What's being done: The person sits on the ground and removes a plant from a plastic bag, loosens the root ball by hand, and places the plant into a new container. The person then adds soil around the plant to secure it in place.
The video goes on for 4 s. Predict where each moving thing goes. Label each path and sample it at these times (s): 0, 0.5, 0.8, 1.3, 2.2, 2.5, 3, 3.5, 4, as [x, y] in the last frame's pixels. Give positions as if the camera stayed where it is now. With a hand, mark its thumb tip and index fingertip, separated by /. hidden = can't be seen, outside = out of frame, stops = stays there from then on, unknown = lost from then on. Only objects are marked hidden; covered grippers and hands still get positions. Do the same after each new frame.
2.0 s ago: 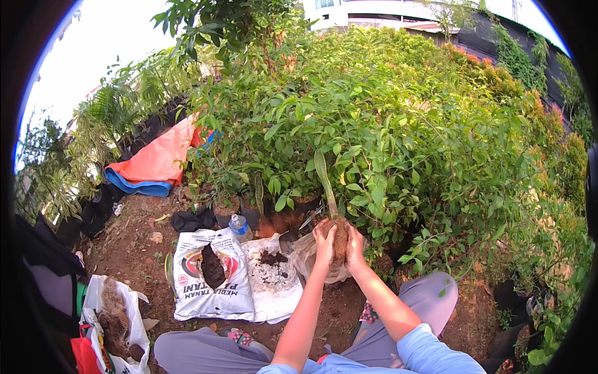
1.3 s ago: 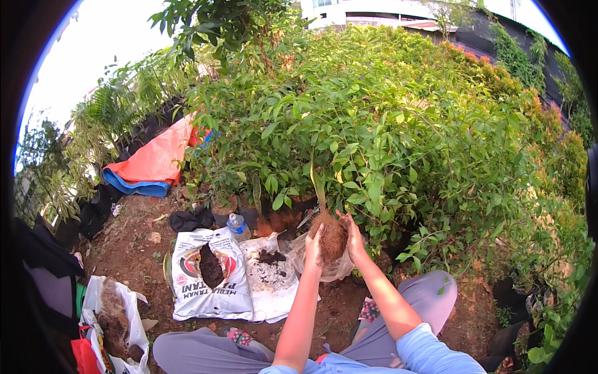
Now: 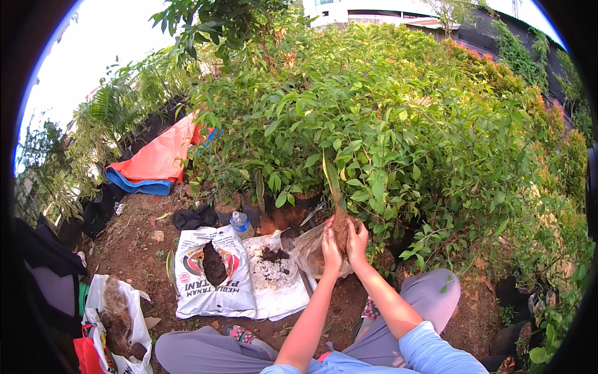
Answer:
snake plant with fiber-wrapped root ball: [341, 231] [337, 234] [338, 235] [324, 232] [327, 230] [330, 233] [330, 234] [323, 226] [325, 226]
left hand: [329, 229]/[333, 219] [326, 228]/[335, 223] [331, 228]/[332, 225] [308, 217]/[324, 214] [331, 223]/[327, 218] [328, 228]/[327, 221] [320, 222]/[324, 217] [308, 214]/[322, 210] [310, 215]/[326, 211]
right hand: [348, 220]/[347, 219] [343, 224]/[345, 218] [353, 219]/[343, 214] [355, 213]/[350, 213] [340, 225]/[349, 208] [341, 226]/[344, 216] [347, 227]/[348, 223] [338, 240]/[339, 234] [338, 236]/[340, 228]

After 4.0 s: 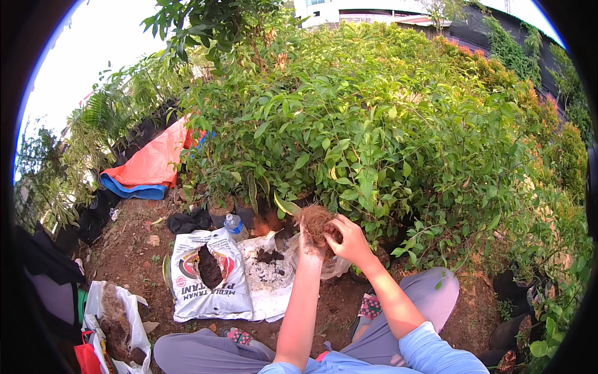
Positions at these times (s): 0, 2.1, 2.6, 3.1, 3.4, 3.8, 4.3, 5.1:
snake plant with fiber-wrapped root ball: [317, 225] [327, 240] [328, 243] [329, 242] [324, 240] [327, 241] [322, 235] [312, 242]
translucent plastic bag of coconut fiber: [327, 257] [327, 257] [327, 257] [327, 257] [327, 257] [327, 257] [327, 257] [335, 245]
left hand: [302, 215]/[317, 210] [339, 246]/[324, 231] [319, 235]/[315, 229] [320, 234]/[320, 229] [313, 231]/[316, 228] [317, 229]/[324, 226] [311, 222]/[322, 220] [305, 232]/[304, 228]
right hand: [329, 236]/[332, 227] [334, 232]/[333, 226] [336, 231]/[337, 226] [335, 228]/[340, 220] [327, 240]/[330, 234] [328, 231]/[332, 228] [331, 240]/[336, 235] [316, 273]/[332, 259]

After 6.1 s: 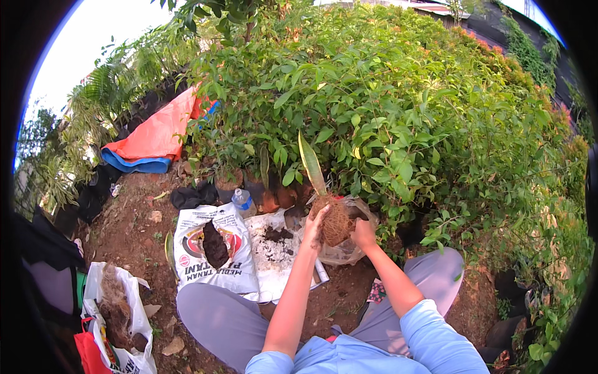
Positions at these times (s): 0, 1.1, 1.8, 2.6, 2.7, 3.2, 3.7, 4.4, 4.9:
snake plant with fiber-wrapped root ball: [332, 220] [325, 214] [336, 213] [338, 215] [337, 216] [337, 219] [326, 224] [310, 235] [285, 232]
left hand: [326, 206]/[325, 201] [310, 199]/[328, 194] [319, 200]/[341, 194] [323, 201]/[343, 197] [323, 201]/[342, 197] [324, 205]/[343, 204] [314, 213]/[319, 206] [305, 231]/[302, 220] [280, 229]/[277, 219]
right hand: [352, 231]/[356, 224] [370, 202]/[370, 200] [351, 220]/[352, 214] [351, 222]/[351, 217] [350, 223]/[351, 217] [346, 231]/[352, 219] [338, 233]/[348, 222] [328, 233]/[333, 220] [323, 233]/[321, 230]

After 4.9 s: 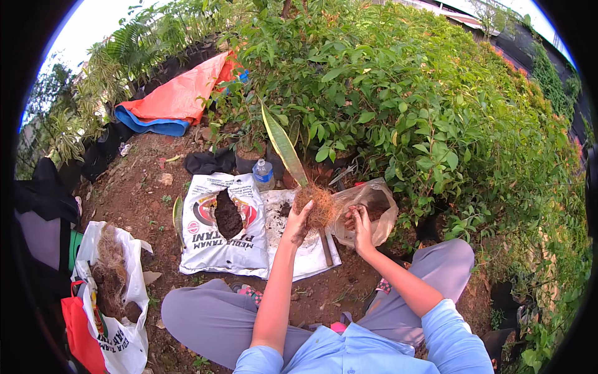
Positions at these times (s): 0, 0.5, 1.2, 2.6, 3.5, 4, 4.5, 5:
snake plant with fiber-wrapped root ball: [315, 207] [289, 214] [289, 209] [306, 209] [288, 205] [288, 208] [299, 205] [320, 203]
translucent plastic bag of coconut fiber: [367, 213] [367, 213] [367, 213] [367, 213] [367, 213] [367, 213] [354, 199] [366, 219]
hammer with wooden handle: [327, 249] [327, 249] [318, 229] [351, 226] [332, 225] [331, 246] stops
left hand: [312, 202]/[307, 193] [285, 209]/[279, 199] [286, 205]/[281, 195] [304, 204]/[297, 193] [286, 200]/[279, 190] [283, 201]/[281, 196] [296, 198]/[295, 193] [316, 198]/[313, 192]
right hand: [351, 213]/[349, 210] [323, 237]/[324, 227] [315, 234]/[321, 224] [352, 232]/[349, 227] [329, 230]/[332, 219] [321, 232]/[324, 233] [331, 197]/[329, 193] [356, 211]/[360, 210]

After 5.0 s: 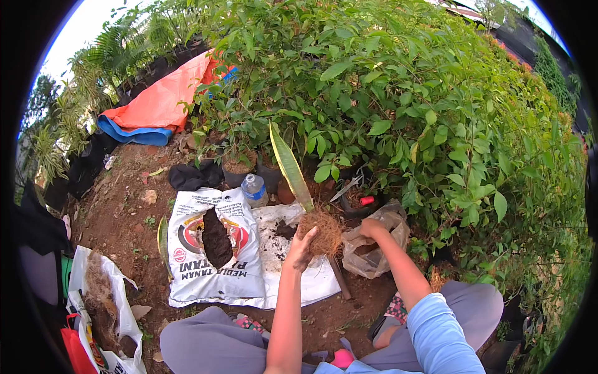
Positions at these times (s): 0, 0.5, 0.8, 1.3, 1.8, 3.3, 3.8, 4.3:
snake plant with fiber-wrapped root ball: [320, 232] [323, 231] [319, 233] [320, 234] [320, 235] [313, 240] [330, 241] [326, 240]
left hand: [316, 228]/[312, 217] [319, 227]/[314, 217] [316, 228]/[310, 219] [316, 229]/[311, 221] [316, 229]/[311, 221] [305, 236]/[312, 221] [326, 235]/[326, 222] [331, 232]/[325, 220]
right hand: [362, 229]/[365, 227] [362, 208]/[365, 205] [360, 209]/[364, 200] [359, 204]/[363, 199] [359, 206]/[360, 200] [345, 176]/[345, 174] [364, 189]/[365, 186] [369, 192]/[371, 192]

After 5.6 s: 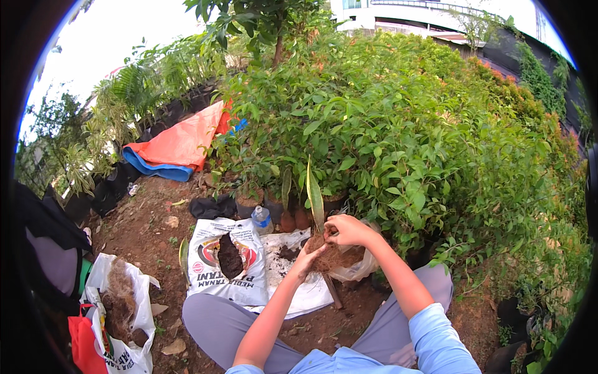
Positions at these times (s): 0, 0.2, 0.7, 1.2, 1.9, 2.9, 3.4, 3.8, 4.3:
snake plant with fiber-wrapped root ball: [323, 253] [321, 254] [321, 253] [322, 252] [317, 245] [312, 229] [323, 223] [321, 221] [325, 225]
left hand: [326, 246]/[322, 238] [323, 247]/[320, 238] [323, 245]/[319, 239] [323, 248]/[318, 238] [312, 240]/[313, 234] [302, 217]/[315, 213] [309, 213]/[326, 208] [308, 210]/[320, 205] [316, 217]/[326, 214]
right hand: [330, 240]/[329, 234] [329, 240]/[328, 235] [328, 240]/[327, 235] [334, 222]/[336, 219] [329, 234]/[329, 232] [348, 236]/[345, 228] [358, 251]/[344, 239] [367, 253]/[362, 246] [365, 254]/[364, 250]

